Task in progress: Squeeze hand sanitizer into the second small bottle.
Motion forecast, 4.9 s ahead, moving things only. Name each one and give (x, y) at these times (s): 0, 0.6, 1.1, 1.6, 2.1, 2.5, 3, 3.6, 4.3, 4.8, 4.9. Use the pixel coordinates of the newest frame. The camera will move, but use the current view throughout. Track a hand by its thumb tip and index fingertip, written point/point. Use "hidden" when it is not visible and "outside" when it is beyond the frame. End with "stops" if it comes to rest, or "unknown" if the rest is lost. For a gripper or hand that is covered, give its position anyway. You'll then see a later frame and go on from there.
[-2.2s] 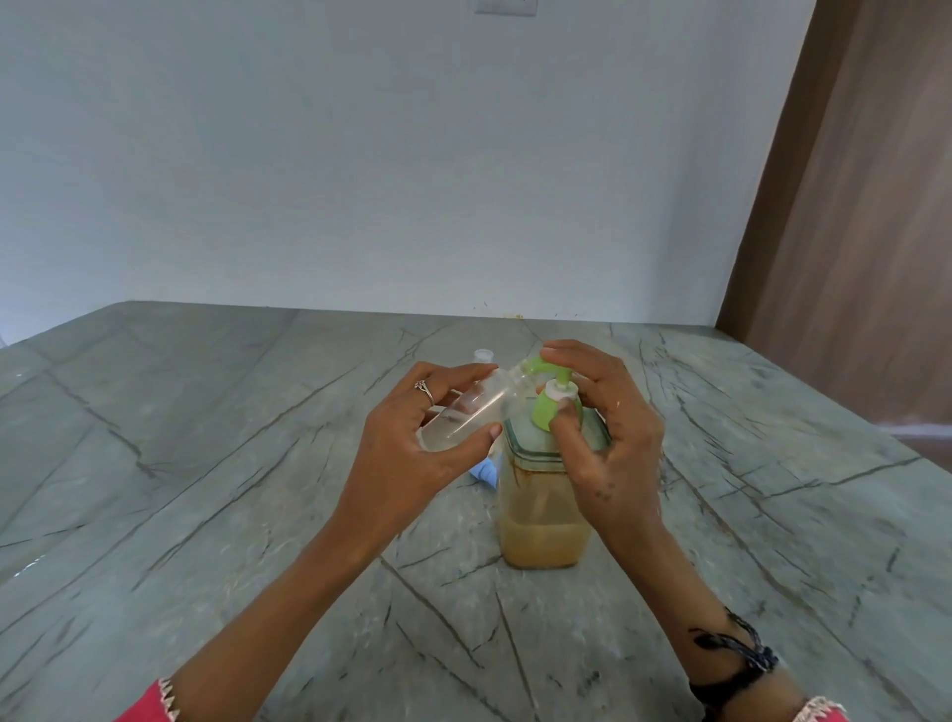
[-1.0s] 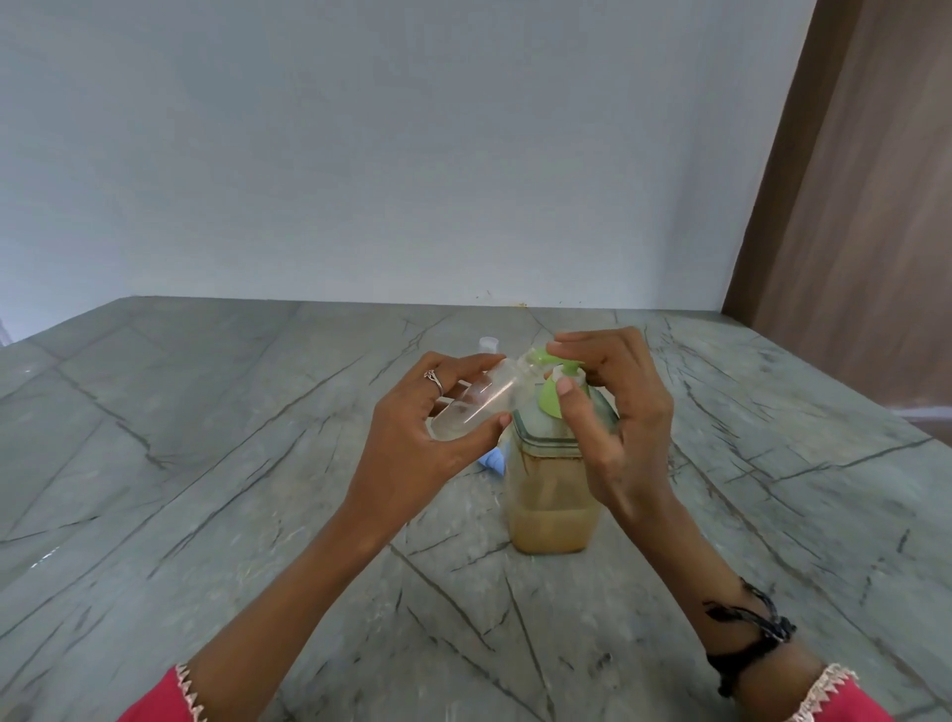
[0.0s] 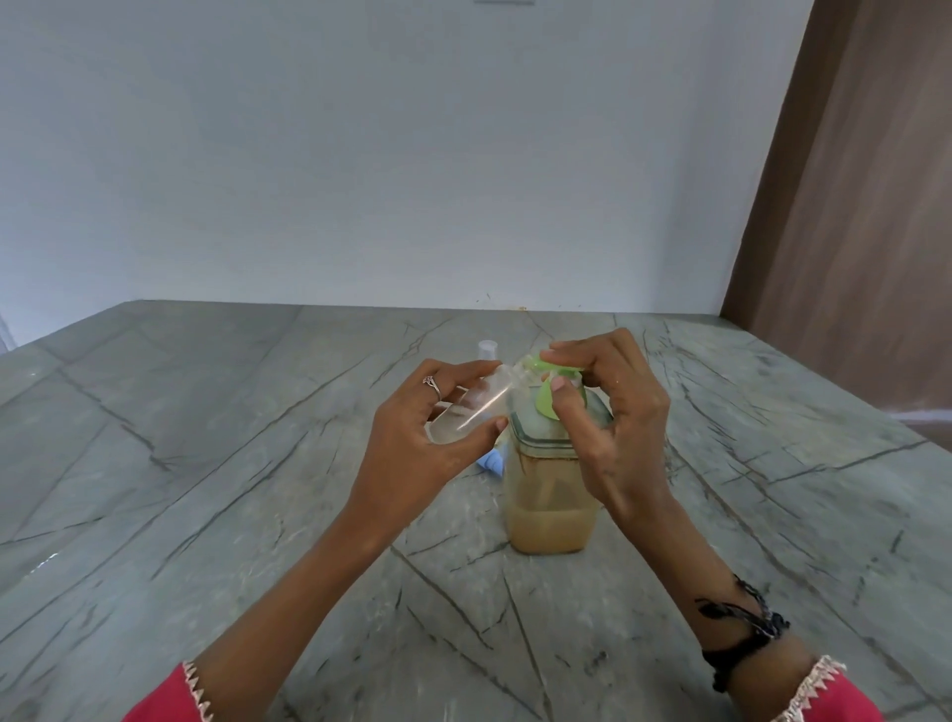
right hand: (560, 371)/(545, 355) (550, 396)/(559, 327) (539, 388)/(549, 340) (545, 384)/(550, 353) (543, 388)/(546, 352) (548, 386)/(550, 353) (543, 385)/(549, 346) (548, 387)/(552, 353) (548, 389)/(550, 349) (543, 387)/(554, 334) (545, 387)/(552, 339)

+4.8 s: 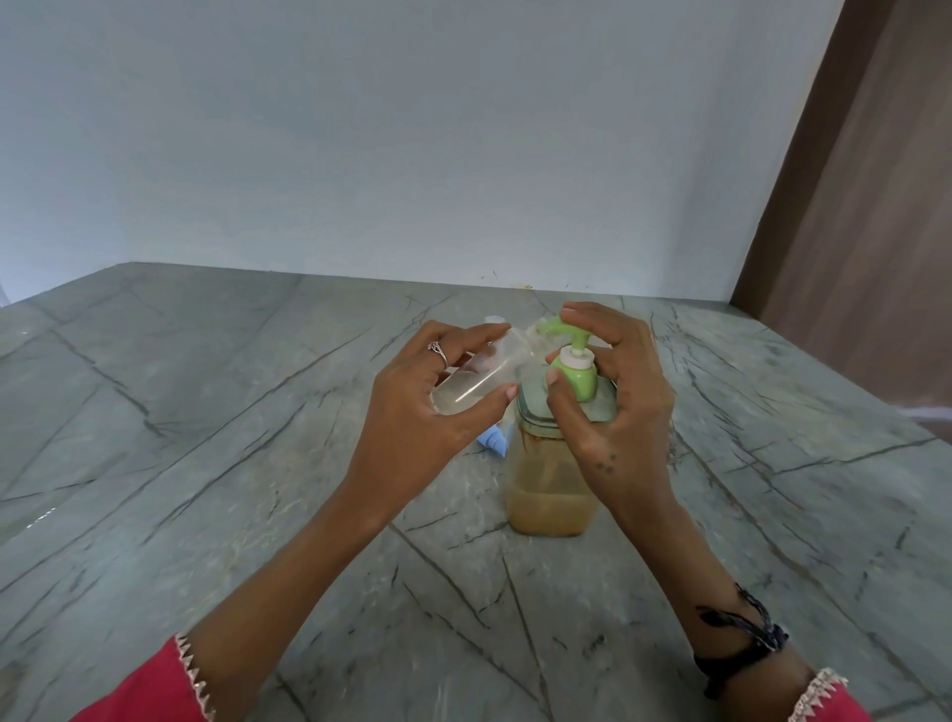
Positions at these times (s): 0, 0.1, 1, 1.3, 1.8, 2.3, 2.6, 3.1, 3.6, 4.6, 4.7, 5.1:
small clear plastic bottle: (485, 372) (484, 372) (486, 372) (485, 385) stops
left hand: (514, 384)/(502, 323) (510, 385)/(503, 323) (515, 381)/(505, 322) (516, 396)/(506, 337) (518, 388)/(504, 332) (520, 396)/(505, 338) (517, 392)/(503, 335) (518, 398)/(504, 342) (519, 396)/(504, 338) (518, 402)/(503, 342) (518, 400)/(503, 341) (515, 394)/(499, 334)
right hand: (553, 365)/(568, 310) (555, 365)/(566, 314) (558, 363)/(566, 328) (560, 362)/(568, 329) (557, 363)/(564, 323) (559, 360)/(566, 326) (560, 359)/(565, 316) (558, 360)/(563, 329) (556, 362)/(568, 326) (561, 363)/(568, 331) (563, 361)/(569, 331) (556, 362)/(560, 325)

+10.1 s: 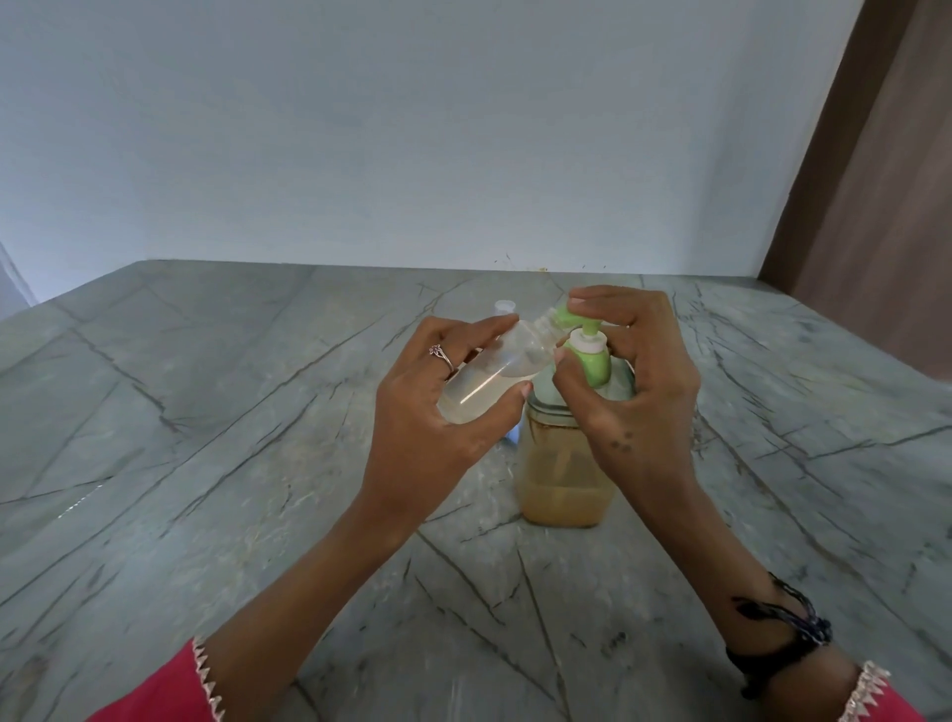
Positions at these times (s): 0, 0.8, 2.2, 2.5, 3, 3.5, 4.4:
right hand: (564, 347)/(578, 306) (559, 348)/(572, 295) (562, 347)/(571, 304) (564, 347)/(576, 300) (559, 351)/(578, 297) (556, 361)/(584, 279) (568, 346)/(577, 293)

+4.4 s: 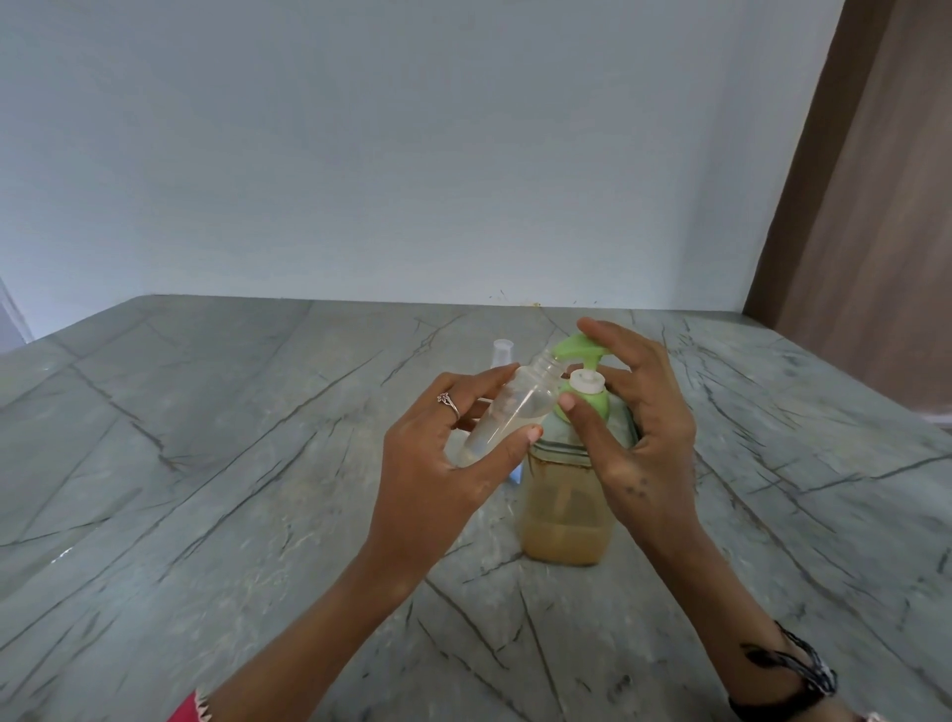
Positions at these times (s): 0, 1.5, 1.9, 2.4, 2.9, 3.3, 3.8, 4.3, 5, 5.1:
right hand: (566, 387)/(574, 336) (527, 452)/(577, 326) (528, 431)/(570, 348) (531, 435)/(578, 326) (528, 430)/(570, 344) (567, 390)/(570, 336) (578, 378)/(567, 349) (578, 380)/(574, 335) stops

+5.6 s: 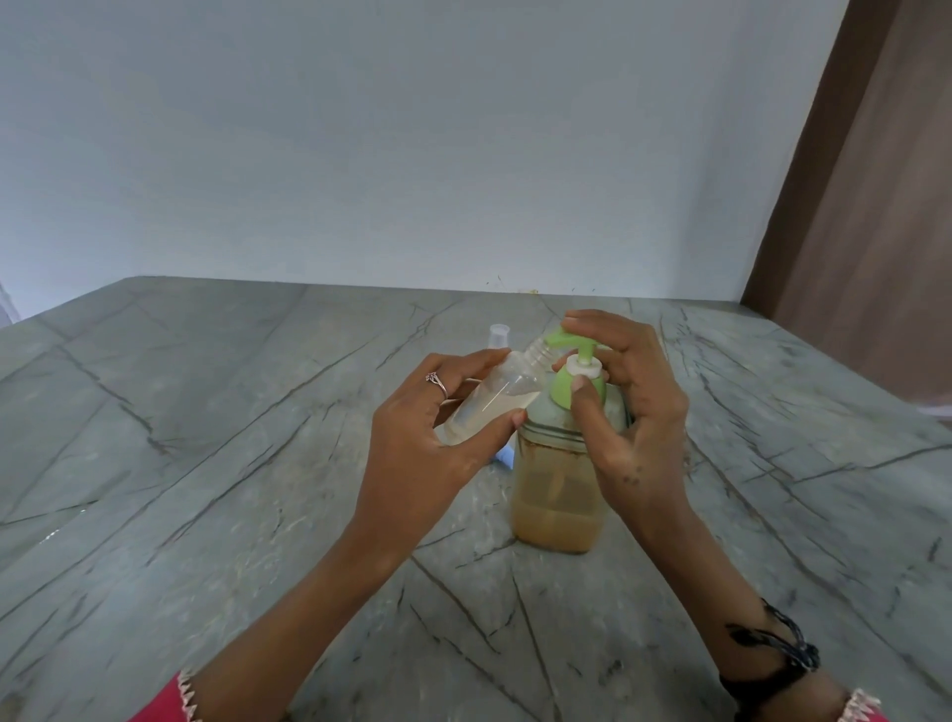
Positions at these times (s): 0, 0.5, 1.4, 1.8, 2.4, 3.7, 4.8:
right hand: (577, 371)/(572, 319) (556, 387)/(570, 327) (559, 386)/(575, 318) (559, 385)/(585, 302) (568, 370)/(567, 335) (589, 357)/(568, 331) (582, 357)/(573, 318)

